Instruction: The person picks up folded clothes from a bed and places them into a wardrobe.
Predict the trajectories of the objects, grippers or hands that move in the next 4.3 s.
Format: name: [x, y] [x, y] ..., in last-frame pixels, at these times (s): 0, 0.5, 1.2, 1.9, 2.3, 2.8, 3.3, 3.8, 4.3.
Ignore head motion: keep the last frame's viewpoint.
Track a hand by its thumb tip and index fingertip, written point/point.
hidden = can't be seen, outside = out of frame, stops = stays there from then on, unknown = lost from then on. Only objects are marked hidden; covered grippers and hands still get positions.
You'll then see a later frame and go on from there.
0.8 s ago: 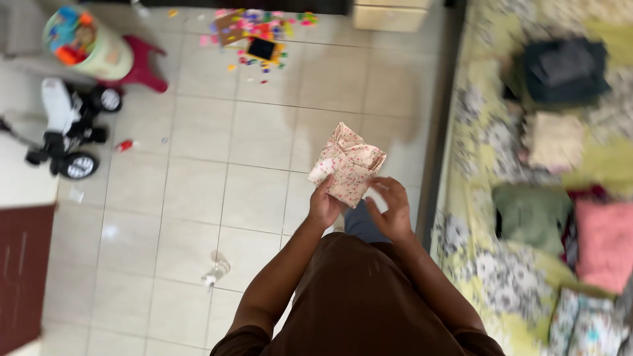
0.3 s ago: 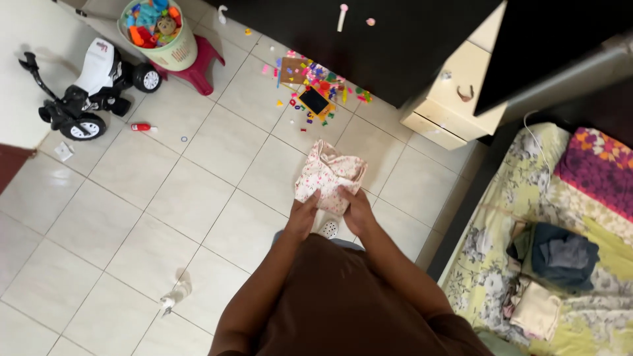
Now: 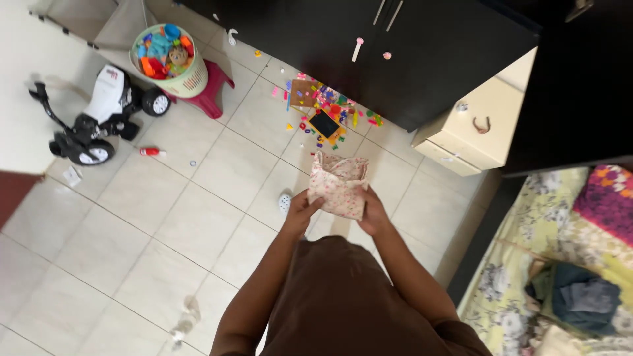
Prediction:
folded pink floral garment: [338, 185] [387, 53] outside outside outside outside outside outside hidden
small glossy black wardrobe door: [292, 32] [292, 32] outside outside outside [281, 16] [286, 10] outside outside
left hand: [323, 200]/[326, 191] [328, 79]/[337, 84] [380, 18]/[378, 11] [287, 44]/[284, 35] [265, 48]/[263, 34] [268, 67]/[263, 55] [281, 57]/[277, 49] [315, 37]/[313, 29] [374, 30]/[367, 7]
right hand: [357, 188]/[351, 175] [391, 107]/[389, 101] [426, 57]/[420, 59] [368, 32]/[363, 32] [337, 3]/[332, 3] [319, 3]/[329, 4] outside [343, 87]/[343, 86] [398, 122]/[396, 128]

